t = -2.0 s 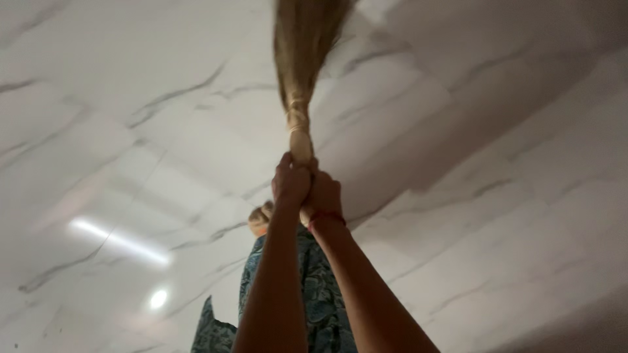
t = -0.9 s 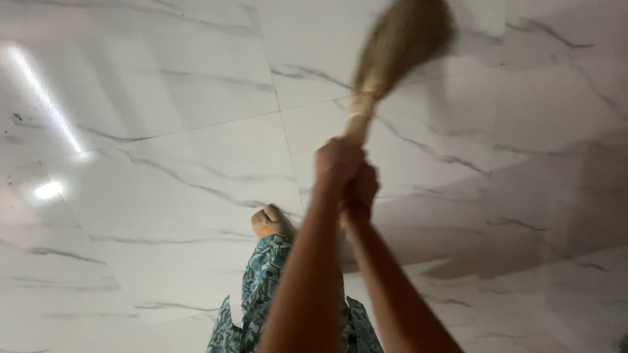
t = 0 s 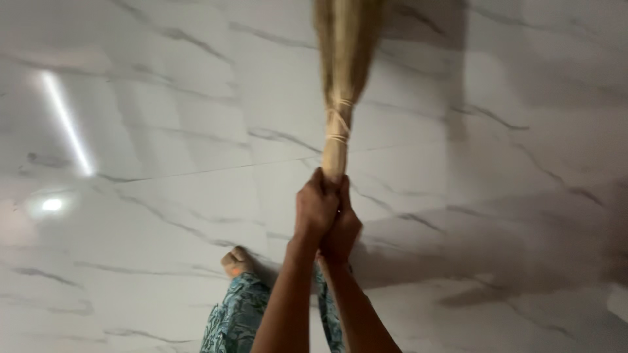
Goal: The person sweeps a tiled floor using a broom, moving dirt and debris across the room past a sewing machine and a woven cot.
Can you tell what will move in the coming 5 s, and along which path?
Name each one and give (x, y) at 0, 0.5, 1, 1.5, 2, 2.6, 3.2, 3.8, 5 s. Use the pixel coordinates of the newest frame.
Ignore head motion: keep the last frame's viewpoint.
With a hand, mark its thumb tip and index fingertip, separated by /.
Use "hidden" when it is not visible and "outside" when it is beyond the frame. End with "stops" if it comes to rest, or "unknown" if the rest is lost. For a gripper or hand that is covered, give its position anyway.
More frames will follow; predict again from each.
straw hand broom: (342, 103) (410, 172) (278, 117) (406, 68) (348, 64) outside (529, 15) outside outside
left hand: (328, 176)/(326, 173) (390, 216)/(375, 219) (296, 170)/(296, 179) (372, 138)/(366, 140) (348, 125)/(342, 127) (372, 84)/(367, 95) (509, 65)/(490, 74) (432, 25)/(425, 36) outside/(283, 3)
right hand: (326, 191)/(333, 177) (371, 225)/(379, 227) (298, 184)/(299, 173) (355, 153)/(369, 145) (345, 136)/(349, 134) (377, 84)/(381, 71) (490, 70)/(497, 67) (440, 32)/(436, 25) outside

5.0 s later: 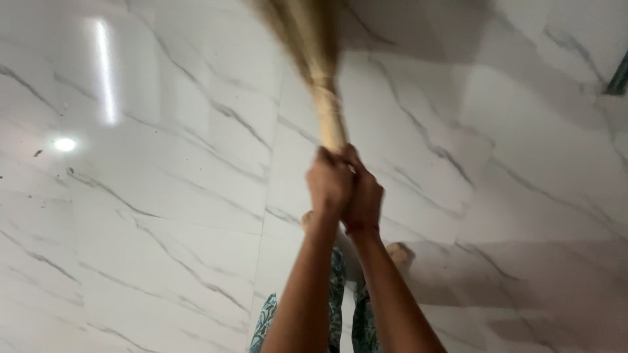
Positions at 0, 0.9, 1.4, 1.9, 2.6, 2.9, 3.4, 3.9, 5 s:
straw hand broom: (323, 80) (262, 34) (337, 43) (188, 69) (399, 92) (500, 130) (482, 134) (442, 89) (373, 46)
left hand: (338, 156)/(336, 161) (282, 86)/(291, 102) (324, 114)/(322, 118) (220, 120)/(227, 136) (362, 163)/(355, 164) (457, 196)/(445, 199) (451, 189)/(441, 184) (442, 173)/(432, 171) (376, 101)/(369, 120)
right hand: (335, 167)/(341, 151) (291, 90)/(296, 99) (320, 124)/(327, 123) (210, 116)/(222, 132) (340, 172)/(350, 170) (436, 206)/(466, 199) (435, 199)/(444, 198) (437, 190)/(446, 162) (373, 120)/(377, 122)

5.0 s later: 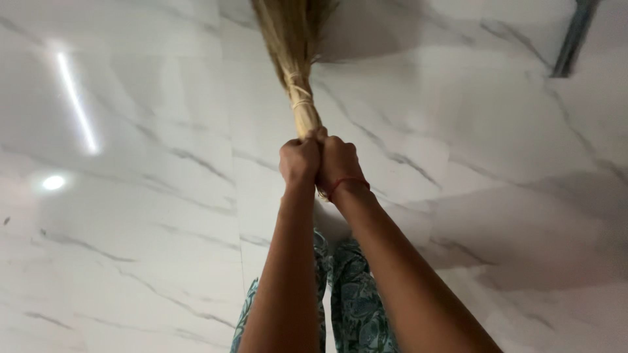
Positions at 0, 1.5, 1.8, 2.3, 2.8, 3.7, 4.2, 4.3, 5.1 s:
straw hand broom: (297, 78) (100, 186) (215, 193) (144, 229) (108, 256) (81, 280) (169, 328) (163, 317) (55, 295)
left hand: (312, 130)/(311, 147) (145, 241)/(160, 242) (228, 249)/(233, 249) (171, 265)/(185, 274) (134, 307)/(147, 301) (114, 306)/(120, 312) outside outside (87, 337)/(97, 334)
right hand: (309, 153)/(316, 151) (146, 264)/(157, 234) (220, 259)/(230, 253) (152, 278)/(170, 285) (120, 328)/(132, 310) (105, 323)/(119, 308) (147, 346)/(149, 351) (146, 347)/outside (79, 351)/(94, 334)

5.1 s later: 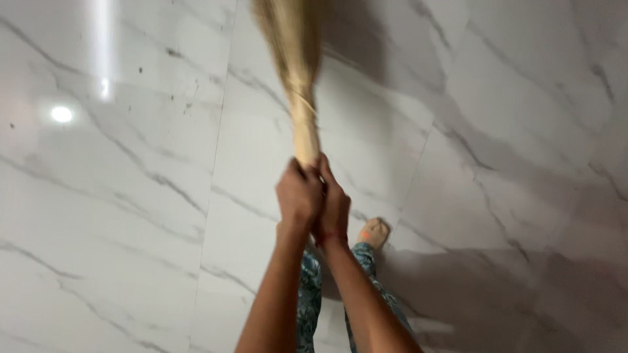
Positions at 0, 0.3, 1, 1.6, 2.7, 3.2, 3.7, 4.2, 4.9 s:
straw hand broom: (299, 86) (369, 93) outside outside outside outside outside outside outside
left hand: (309, 161)/(306, 169) (359, 151)/(345, 159) (427, 71)/(410, 81) (354, 31)/(344, 56) outside outside outside outside outside
right hand: (318, 164)/(312, 163) (342, 158)/(342, 163) (439, 78)/(418, 81) (362, 23)/(356, 46) outside outside outside outside outside

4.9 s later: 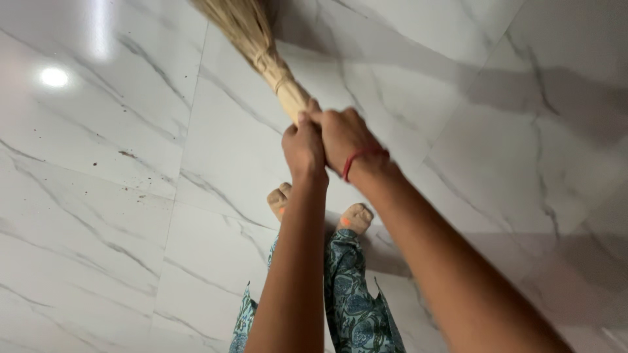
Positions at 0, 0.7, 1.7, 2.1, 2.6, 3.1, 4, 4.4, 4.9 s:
straw hand broom: (267, 59) (313, 34) (355, 144) (225, 168) (254, 207) (110, 189) (206, 258) (64, 240) (171, 297)
left hand: (302, 107)/(318, 115) (336, 64)/(334, 86) (356, 197)/(344, 199) (250, 211)/(252, 213) (243, 258)/(248, 251) (141, 226)/(157, 233) (201, 304)/(206, 306) (91, 276)/(106, 279) (166, 325)/(166, 319)
right hand: (309, 114)/(308, 113) (338, 74)/(349, 83) (355, 206)/(346, 214) (259, 221)/(256, 232) (240, 268)/(243, 263) (137, 238)/(147, 243) (203, 311)/(204, 316) (89, 294)/(94, 287) (133, 334)/(151, 318)

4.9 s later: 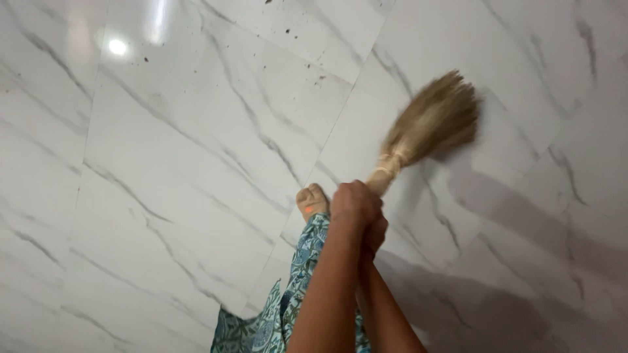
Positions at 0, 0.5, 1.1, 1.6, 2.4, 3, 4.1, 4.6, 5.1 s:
straw hand broom: (394, 157) (332, 88) (396, 194) (502, 198) (467, 256) (476, 221) (446, 211) (390, 277) (362, 196)
left hand: (376, 196)/(363, 199) (341, 142)/(329, 160) (376, 239)/(359, 239) (491, 242)/(472, 249) (452, 297)/(435, 298) (446, 273)/(430, 269) (428, 267)/(412, 263) (371, 313)/(358, 316) (345, 244)/(335, 239)
right hand: (361, 191)/(360, 188) (348, 148)/(332, 149) (377, 237)/(357, 230) (500, 248)/(471, 240) (458, 302)/(435, 295) (451, 282)/(430, 264) (432, 264)/(403, 252) (374, 316)/(360, 311) (352, 246)/(336, 231)

